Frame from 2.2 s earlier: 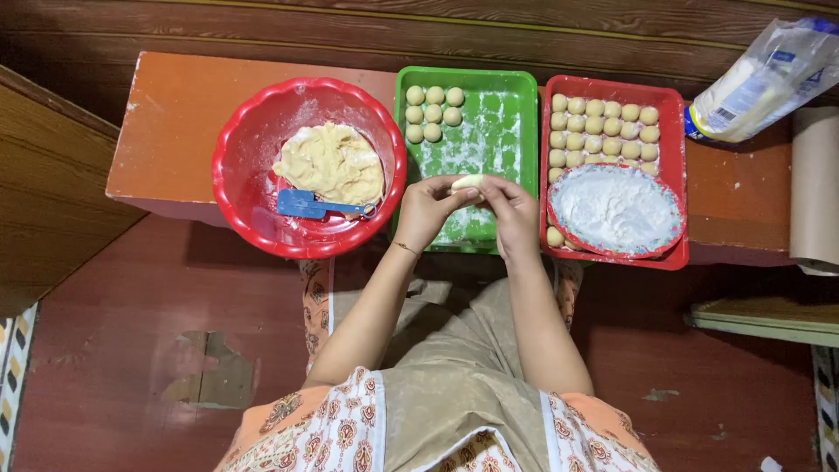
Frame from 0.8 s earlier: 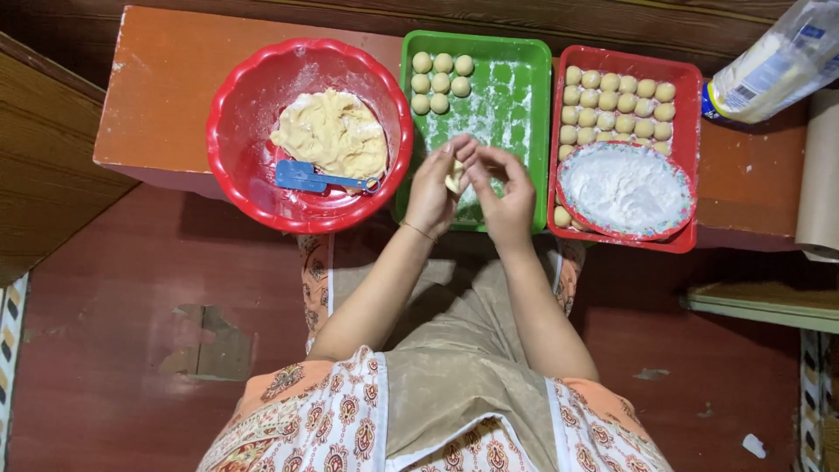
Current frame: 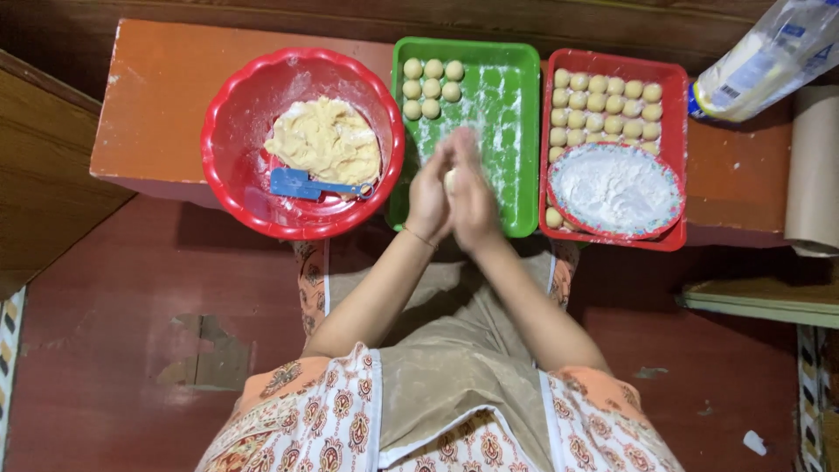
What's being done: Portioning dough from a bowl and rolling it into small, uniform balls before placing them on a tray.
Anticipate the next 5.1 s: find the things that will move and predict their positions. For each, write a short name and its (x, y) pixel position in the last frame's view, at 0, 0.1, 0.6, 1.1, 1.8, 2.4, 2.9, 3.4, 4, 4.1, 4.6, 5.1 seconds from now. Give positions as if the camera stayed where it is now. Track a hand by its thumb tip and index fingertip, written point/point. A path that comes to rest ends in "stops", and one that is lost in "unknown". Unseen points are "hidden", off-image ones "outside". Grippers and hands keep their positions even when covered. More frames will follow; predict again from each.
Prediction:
small pale yellow dough piece: (451, 181) (445, 190) (451, 190) (456, 190) (461, 197) (471, 198) (466, 198) (460, 199) (466, 177) (462, 174) (470, 181) (471, 184)
left hand: (447, 144)/(462, 132) (439, 150)/(460, 141) (471, 183)/(480, 165) (449, 153)/(448, 123) (435, 155)/(427, 122) (466, 165)/(465, 140) (477, 185)/(474, 155) (439, 156)/(437, 129) (479, 180)/(470, 162) (466, 172)/(463, 164) (470, 186)/(457, 150) (475, 183)/(474, 170)
right hand: (469, 155)/(463, 122) (472, 156)/(473, 117) (482, 150)/(502, 101) (466, 165)/(478, 124) (473, 163)/(481, 129) (499, 149)/(516, 111) (492, 156)/(512, 121) (472, 186)/(468, 152) (498, 158)/(488, 146) (453, 186)/(469, 158) (471, 189)/(477, 166) (477, 181)/(481, 171)

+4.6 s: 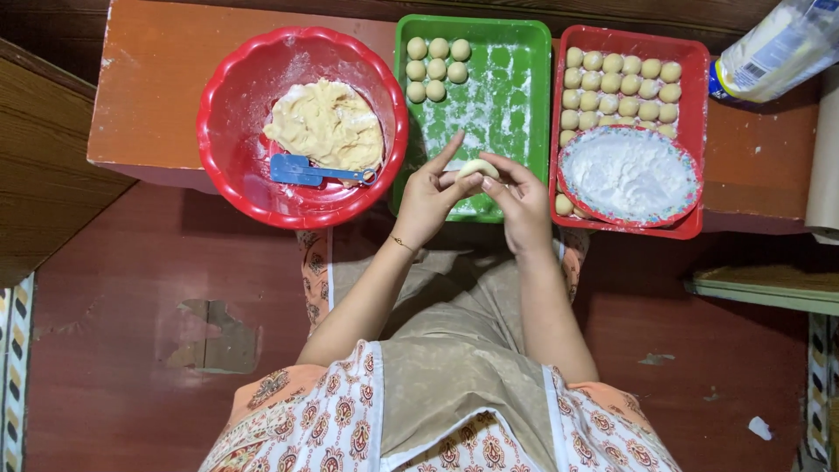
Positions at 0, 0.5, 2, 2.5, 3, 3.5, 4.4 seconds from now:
small pale yellow dough piece: (477, 170) (478, 173) (472, 182) (469, 174) (466, 173) stops
left hand: (476, 176)/(463, 138) (482, 173)/(481, 159) (474, 183)/(472, 161) (464, 180)/(453, 140) (465, 171)/(461, 156) (462, 175)/(459, 161) (458, 170)/(454, 154)

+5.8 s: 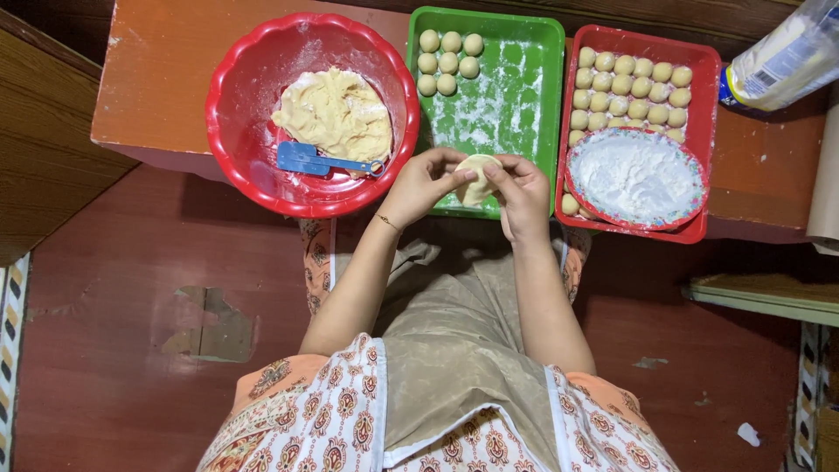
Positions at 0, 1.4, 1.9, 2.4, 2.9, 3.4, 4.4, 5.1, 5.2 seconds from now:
left hand: (473, 172)/(470, 158) (474, 176)/(468, 141) (469, 168)/(465, 142) (469, 173)/(466, 160) (469, 163)/(470, 157) (464, 175)/(464, 166) (465, 185)/(465, 172) (468, 169)/(469, 153) (470, 171)/(468, 137)
right hand: (488, 165)/(491, 156) (480, 165)/(483, 160) (490, 168)/(492, 160) (492, 164)/(492, 157) (477, 172)/(483, 160) (484, 170)/(494, 154) (469, 172)/(474, 162) (469, 171)/(475, 154) (480, 164)/(484, 152)

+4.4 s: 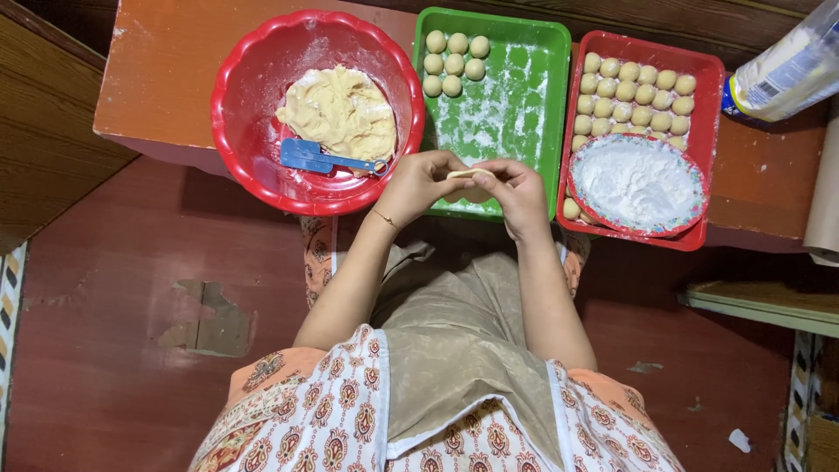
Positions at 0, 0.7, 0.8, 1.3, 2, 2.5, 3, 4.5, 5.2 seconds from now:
left hand: (469, 186)/(470, 173) (473, 170)/(475, 154) (475, 172)/(474, 138) (470, 170)/(468, 157) (467, 165)/(479, 167) (457, 153)/(476, 146) (477, 180)/(474, 146) (480, 178)/(443, 139) (477, 168)/(468, 154)
right hand: (474, 173)/(479, 163) (474, 172)/(480, 155) (485, 165)/(489, 153) (492, 163)/(494, 149) (488, 158)/(491, 150) (472, 187)/(459, 178) (488, 170)/(497, 162) (501, 167)/(512, 159) (488, 175)/(491, 169)

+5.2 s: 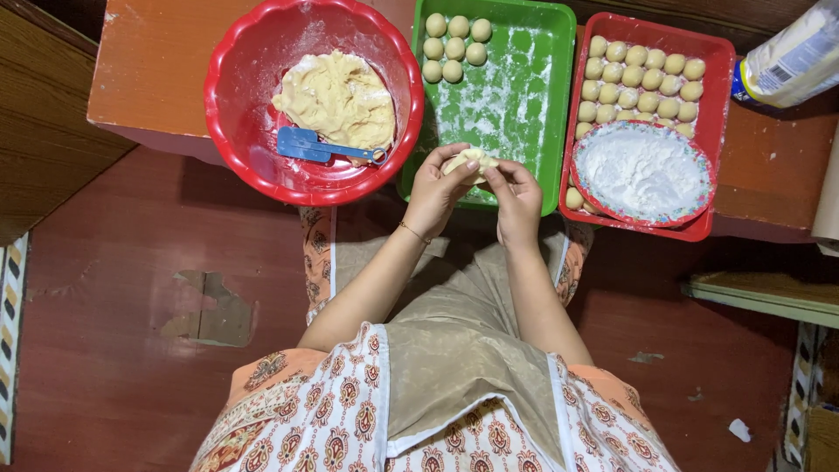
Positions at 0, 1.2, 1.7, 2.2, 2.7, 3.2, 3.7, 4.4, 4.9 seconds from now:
small pale yellow dough piece: (471, 164) (480, 163) (477, 159) (469, 159) (475, 157) (473, 159) (469, 158) (486, 160) (492, 167)
left hand: (477, 161)/(468, 146) (481, 162)/(470, 156) (476, 159)/(459, 133) (472, 156)/(464, 141) (475, 158)/(470, 146) (474, 160)/(461, 147) (471, 158)/(462, 144) (489, 170)/(481, 145) (486, 169)/(487, 156)
right hand: (488, 168)/(491, 161) (494, 164)/(505, 160) (480, 171)/(495, 158) (483, 167)/(490, 159) (485, 171)/(488, 157) (494, 166)/(502, 159) (472, 169)/(496, 151) (490, 173)/(502, 160) (514, 152)/(522, 131)

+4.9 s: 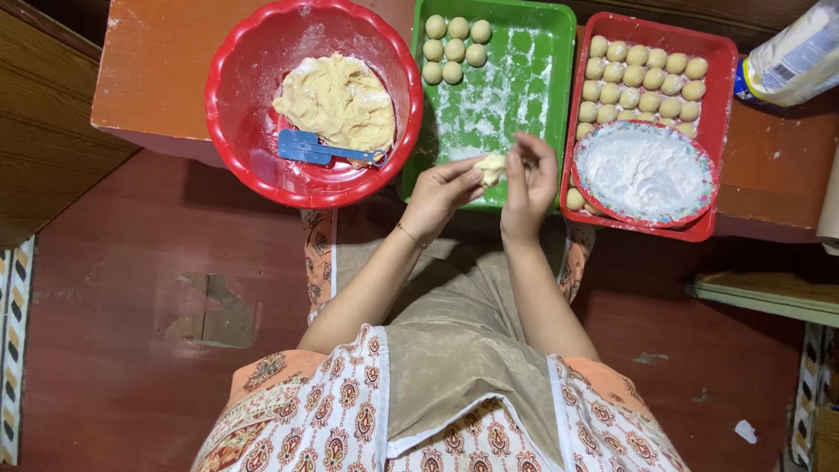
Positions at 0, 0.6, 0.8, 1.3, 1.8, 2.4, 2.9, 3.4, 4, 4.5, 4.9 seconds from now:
small pale yellow dough piece: (492, 168) hidden hidden hidden (463, 204) (494, 198) (464, 208) (487, 213) (473, 226) (498, 230) hidden
left hand: (485, 170)/(487, 157) (489, 174)/(509, 159) (460, 159)/(477, 139) (463, 167)/(476, 139) (473, 162)/(491, 122) (487, 195)/(486, 137) (443, 145)/(456, 95) (453, 189)/(477, 116) (433, 178)/(446, 87) (479, 232)/(492, 127) (511, 299)/(537, 179)
right hand: (512, 152)/(521, 132) (494, 144)/(512, 102) (462, 192)/(456, 144) (465, 158)/(493, 102) (467, 191)/(485, 126) (521, 155)/(557, 88) (474, 206)/(474, 147) (583, 190)/(563, 96) (518, 244)/(519, 151) (587, 177)/(577, 113) (586, 161)/(566, 96)

